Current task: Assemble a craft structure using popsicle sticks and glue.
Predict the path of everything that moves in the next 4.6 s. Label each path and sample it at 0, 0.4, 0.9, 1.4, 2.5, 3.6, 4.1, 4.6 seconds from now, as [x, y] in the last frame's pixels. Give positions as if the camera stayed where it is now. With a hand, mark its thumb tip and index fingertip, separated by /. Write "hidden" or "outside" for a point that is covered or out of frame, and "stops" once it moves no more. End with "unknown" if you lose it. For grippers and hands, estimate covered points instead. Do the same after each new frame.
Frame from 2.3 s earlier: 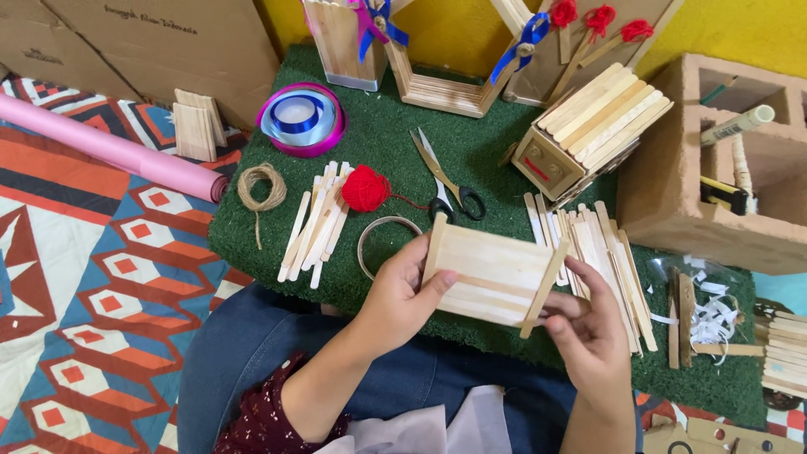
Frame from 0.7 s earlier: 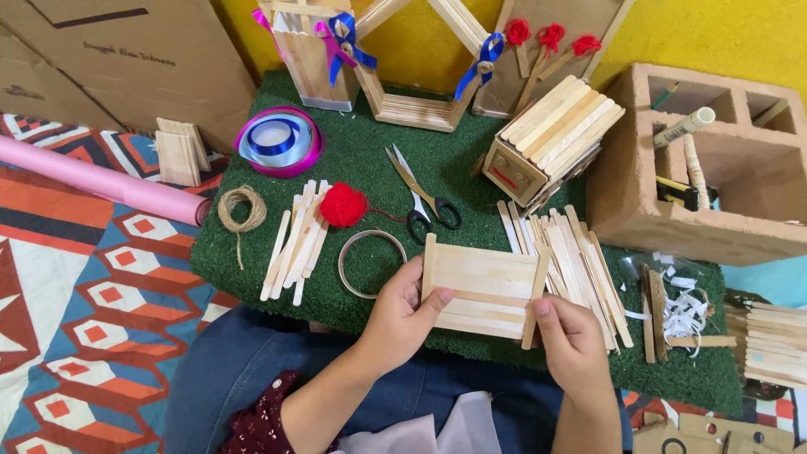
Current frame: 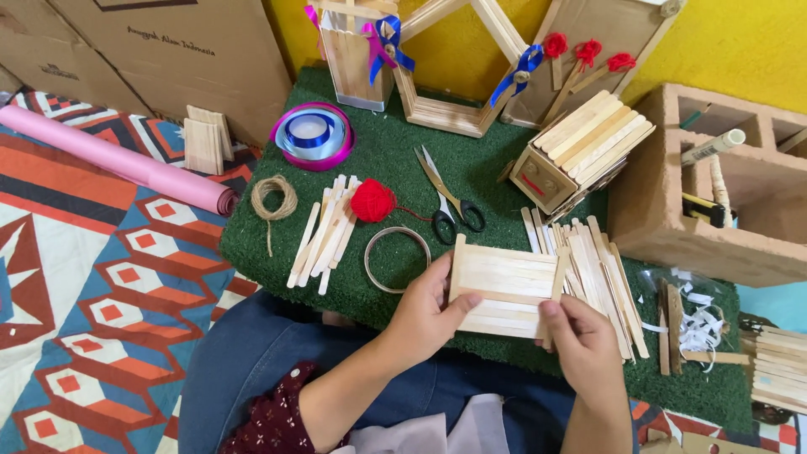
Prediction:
popsicle stick panel: [504, 291] [536, 302] [514, 322] [494, 318] stops
wooden popsicle stick: [555, 296] [585, 323] [541, 356] [498, 363] stops
wooden popsicle stick: hidden hidden [326, 230] hidden [487, 378] [483, 376] stops
left hand: [479, 294]/[478, 252] [350, 250]/[332, 236] [333, 251]/[339, 251] [338, 253]/[340, 252] [491, 381]/[487, 374] [476, 379]/[493, 356] stops
right hand: [546, 303]/[541, 337] [577, 315]/[568, 305] [524, 341]/[530, 314] [505, 355]/[509, 385] [494, 350]/[500, 328] [494, 350]/[500, 341] stops

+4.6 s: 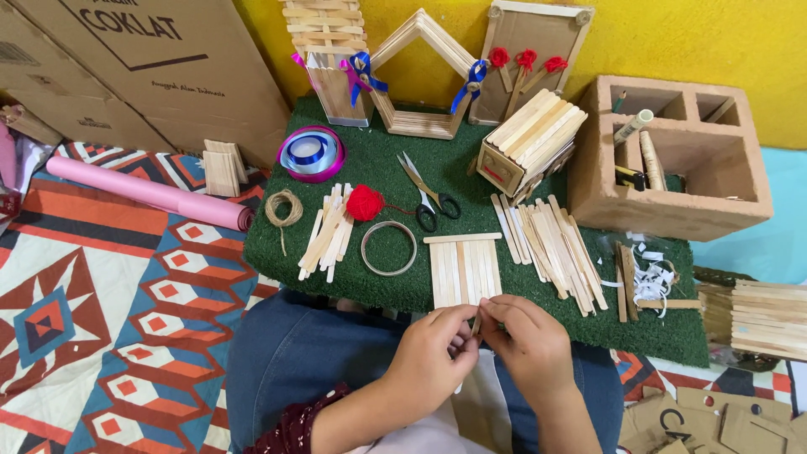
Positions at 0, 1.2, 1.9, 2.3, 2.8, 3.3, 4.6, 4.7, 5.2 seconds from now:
wooden popsicle stick: [472, 340] [468, 344] [466, 361] [464, 359] [467, 359] [464, 352] [424, 301] [426, 302] [439, 299]
left hand: [470, 345]/[481, 319] [468, 347]/[477, 320] [472, 353]/[482, 329] [472, 348]/[477, 322] [473, 358]/[482, 333] [471, 348]/[477, 317] [424, 295]/[413, 273] [425, 295]/[411, 276] [460, 321]/[447, 298]
right hand: [483, 316]/[487, 309] [479, 323]/[484, 309] [481, 326]/[482, 312] [494, 312]/[488, 303] [480, 326]/[484, 311] [533, 301]/[526, 304] [665, 279]/[675, 288] [655, 292]/[663, 270] [483, 325]/[474, 321]

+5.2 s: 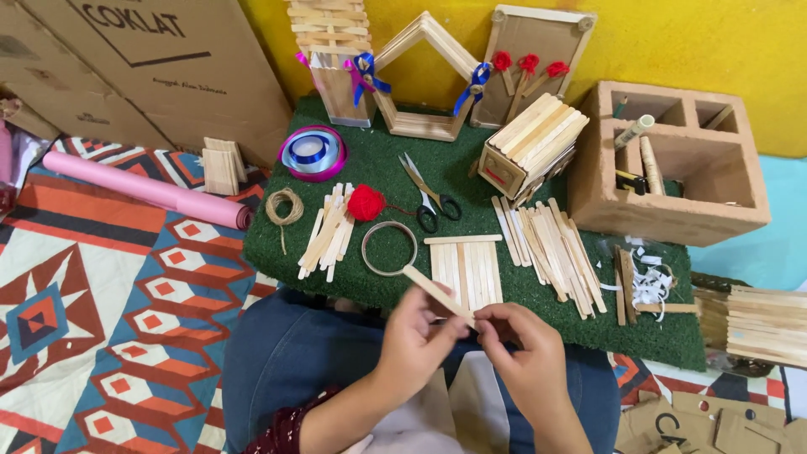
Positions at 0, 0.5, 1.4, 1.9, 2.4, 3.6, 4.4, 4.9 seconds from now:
wooden popsicle stick: [441, 298] [431, 307] [445, 311] [442, 312] [440, 311] [443, 337] [437, 294] [462, 319]
left hand: [462, 320]/[449, 297] [464, 318]/[462, 313] [462, 319]/[459, 314] [460, 321]/[457, 317] [459, 321]/[456, 316] [471, 327]/[464, 338] [416, 304]/[434, 290] [442, 317]/[455, 310]
right hand: [485, 324]/[476, 320] [484, 324]/[478, 317] [470, 325]/[472, 316] [470, 327]/[472, 321] [469, 322]/[471, 322] [486, 323]/[485, 327] [654, 302]/[653, 288] [507, 329]/[504, 314]

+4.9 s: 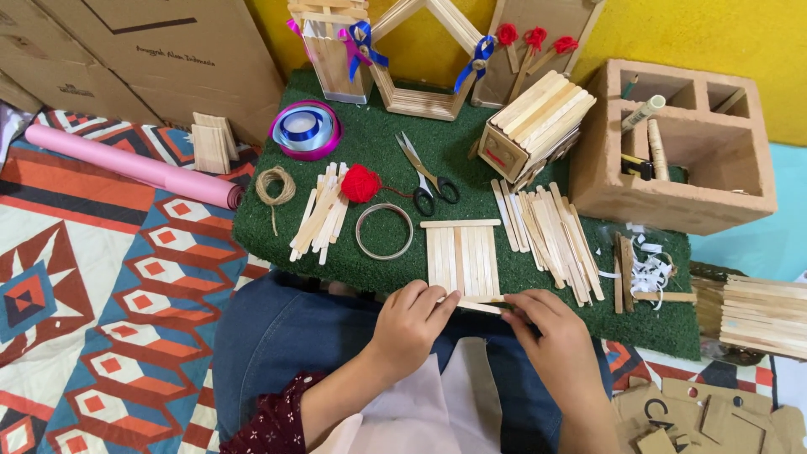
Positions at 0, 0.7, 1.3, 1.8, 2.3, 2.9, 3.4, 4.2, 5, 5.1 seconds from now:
left hand: [442, 302]/[456, 294] [437, 298]/[435, 271] [435, 304]/[433, 287] [435, 303]/[430, 295] [433, 302]/[430, 294] [430, 300]/[442, 295] [434, 303]/[447, 296] [446, 297]/[444, 290] [442, 289]/[451, 285] [441, 294]/[445, 281]
right hand: [507, 315]/[506, 299] [500, 307]/[498, 299] [496, 308]/[490, 298] [497, 309]/[489, 297] [500, 310]/[495, 304] [494, 315]/[494, 298] [481, 300]/[472, 296] [476, 285]/[476, 282] [476, 299]/[483, 287] [498, 299]/[510, 284]

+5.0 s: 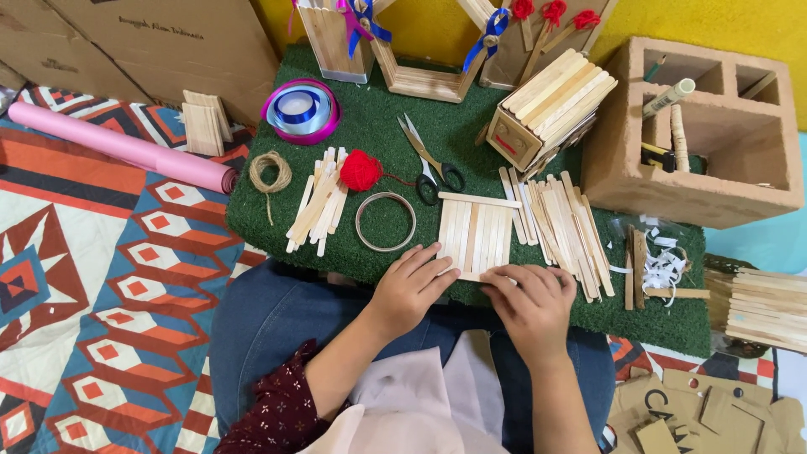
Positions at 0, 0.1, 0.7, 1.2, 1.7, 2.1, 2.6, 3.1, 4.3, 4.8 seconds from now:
wooden popsicle stick: hidden hidden hidden hidden hidden hidden hidden hidden [321, 214] [467, 327]
left hand: [450, 274]/[459, 270] [449, 279]/[454, 266] [439, 279]/[439, 267] [435, 278]/[443, 270] [429, 272]/[430, 269] [432, 272]/[430, 270] [431, 271]/[430, 269] [365, 237]/[370, 226] [331, 214]/[332, 213] [464, 334]/[474, 315]
right hand: [484, 285]/[492, 273] [507, 285]/[520, 270] [517, 266]/[517, 266] [509, 271]/[513, 275] [520, 286]/[521, 287] [522, 280]/[521, 287] [523, 280]/[516, 282] [578, 303]/[570, 294] [573, 316]/[561, 311] [506, 306]/[501, 285]

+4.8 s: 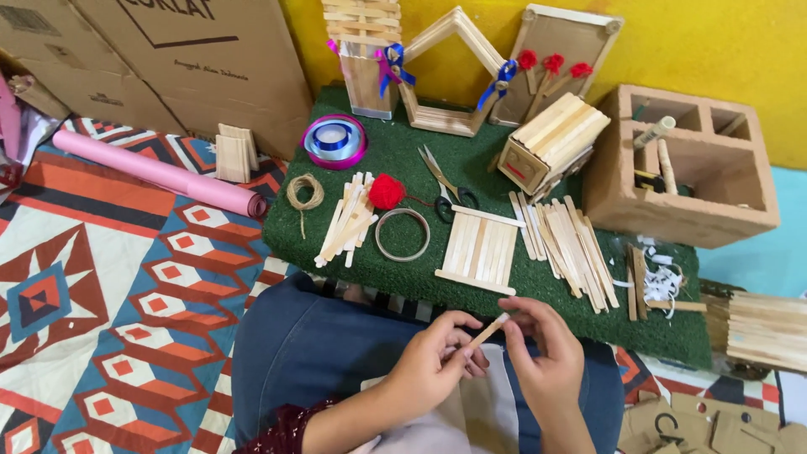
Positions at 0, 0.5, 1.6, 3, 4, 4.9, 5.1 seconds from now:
wooden popsicle stick: [475, 342] [470, 342] [474, 341] [473, 348] [480, 352] [492, 350] [484, 355]
left hand: [472, 349]/[481, 331] [479, 346]/[489, 331] [466, 350]/[480, 332] [476, 357]/[494, 336] [481, 362]/[494, 337] [478, 370]/[499, 341] [486, 370]/[496, 346]
right hand: [510, 321]/[506, 302] [498, 323]/[493, 315] [484, 328]/[485, 321] [511, 327]/[502, 326] [508, 333]/[507, 332] [510, 342]/[507, 341] [539, 334]/[535, 332]

